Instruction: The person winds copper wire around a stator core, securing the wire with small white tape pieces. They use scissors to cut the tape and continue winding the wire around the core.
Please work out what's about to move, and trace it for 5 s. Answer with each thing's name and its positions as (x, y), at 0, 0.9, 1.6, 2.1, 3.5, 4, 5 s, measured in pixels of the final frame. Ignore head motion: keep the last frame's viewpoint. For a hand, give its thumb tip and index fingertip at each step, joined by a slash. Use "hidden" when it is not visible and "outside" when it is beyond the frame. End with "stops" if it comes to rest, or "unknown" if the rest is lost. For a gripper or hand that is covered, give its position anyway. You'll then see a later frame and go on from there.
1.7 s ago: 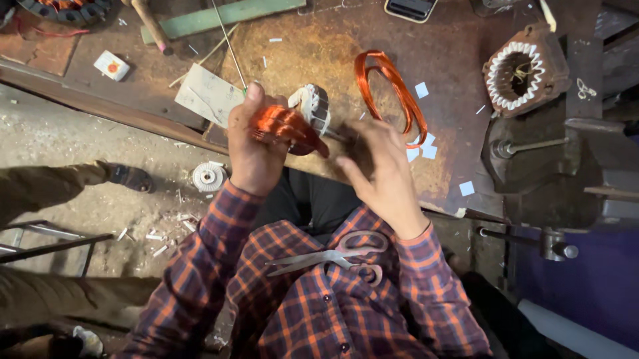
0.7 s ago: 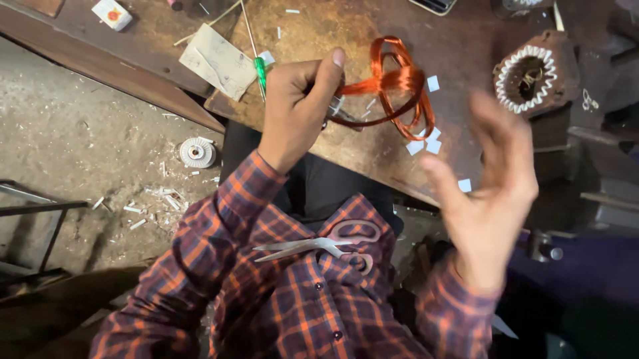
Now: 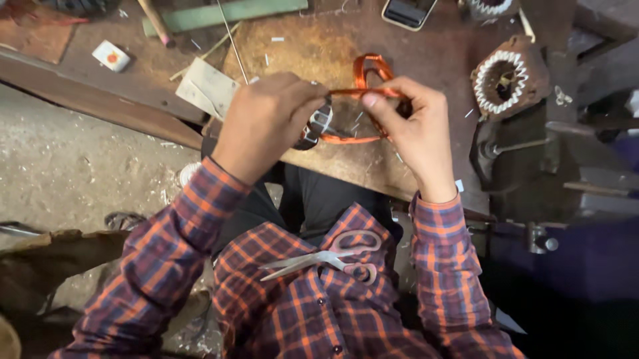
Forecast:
copper wire coil: (357, 112) (344, 124) (338, 131) (338, 146) (348, 135) (359, 147) (359, 147)
left hand: (319, 104)/(322, 90) (323, 102)/(324, 94) (317, 104)/(314, 93) (325, 155)/(315, 116) (305, 126)/(293, 124) (339, 169)/(357, 165) (336, 168)/(353, 168)
right hand: (368, 98)/(374, 93) (346, 113)/(348, 100) (347, 122)/(345, 111) (350, 127)/(346, 118) (365, 161)/(363, 153) (391, 171)/(405, 166) (388, 176)/(389, 153)

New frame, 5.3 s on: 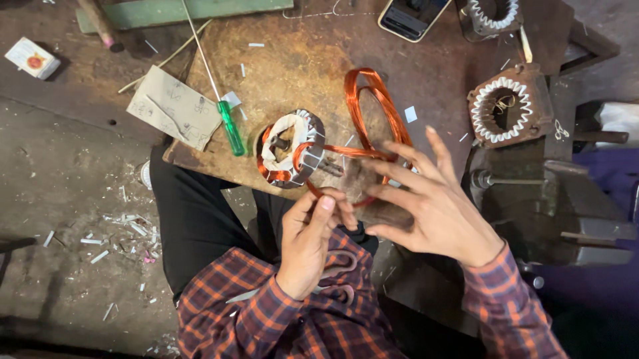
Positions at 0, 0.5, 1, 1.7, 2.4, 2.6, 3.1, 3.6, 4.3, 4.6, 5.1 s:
copper wire coil: (344, 175) (321, 184) (325, 175) (315, 168) (306, 168) (304, 167) (318, 171) (312, 174) (312, 165) (319, 172) (319, 162)
small round stator core with white insulation: (292, 148) (292, 148) (292, 148) (292, 148) (303, 146) (300, 142) stops
left hand: (326, 201)/(344, 197) (334, 228)/(330, 225) (328, 149)/(328, 134) (314, 143)/(314, 128) (305, 137)/(319, 129) (295, 137)/(298, 128) (287, 161)/(287, 148) (286, 158)/(287, 147) (294, 160)/(288, 146) (295, 195)/(298, 173) (291, 181)/(297, 170)
right hand: (369, 234)/(375, 195) (321, 224)/(321, 203) (339, 150)/(343, 137) (335, 150)/(336, 141) (329, 152)/(333, 144) (324, 150)/(329, 136) (324, 147)/(319, 112) (333, 149)/(337, 144) (298, 202)/(302, 185) (322, 194)/(328, 176) (326, 181)/(329, 170)

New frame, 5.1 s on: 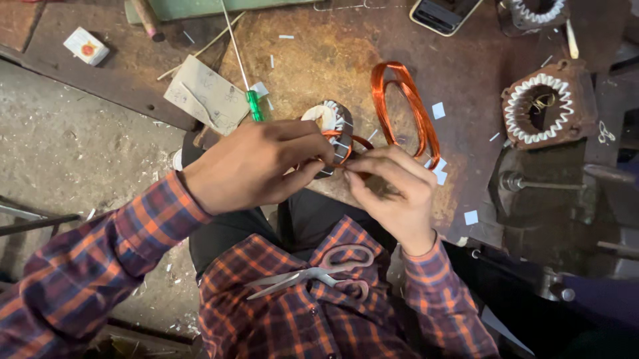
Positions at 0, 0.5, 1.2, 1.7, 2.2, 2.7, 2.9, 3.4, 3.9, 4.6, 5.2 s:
copper wire coil: (344, 155) (353, 158) (346, 157) (346, 151) (350, 146) (346, 149) (342, 145) (341, 143) (345, 148) (345, 148) (331, 157)
small round stator core with white insulation: (327, 135) (327, 135) (327, 135) (327, 135) (327, 135) (318, 139) (311, 129) (311, 121) (330, 123) (336, 117) (323, 131)
left hand: (316, 171)/(322, 160) (322, 178)/(326, 165) (319, 170)/(326, 158) (308, 172)/(319, 155) (318, 167)/(320, 155) (338, 186)/(322, 162) (319, 173)/(309, 154) (313, 169)/(307, 143) (328, 140)/(317, 132) (320, 140)/(313, 138) (319, 135)/(318, 127)
right hand: (349, 175)/(353, 164) (332, 182)/(345, 168) (347, 174)/(354, 164) (344, 170)/(350, 163) (345, 167)/(351, 162) (350, 172)/(347, 162) (347, 175)/(339, 160) (342, 172)/(336, 159) (348, 159)/(357, 147) stops

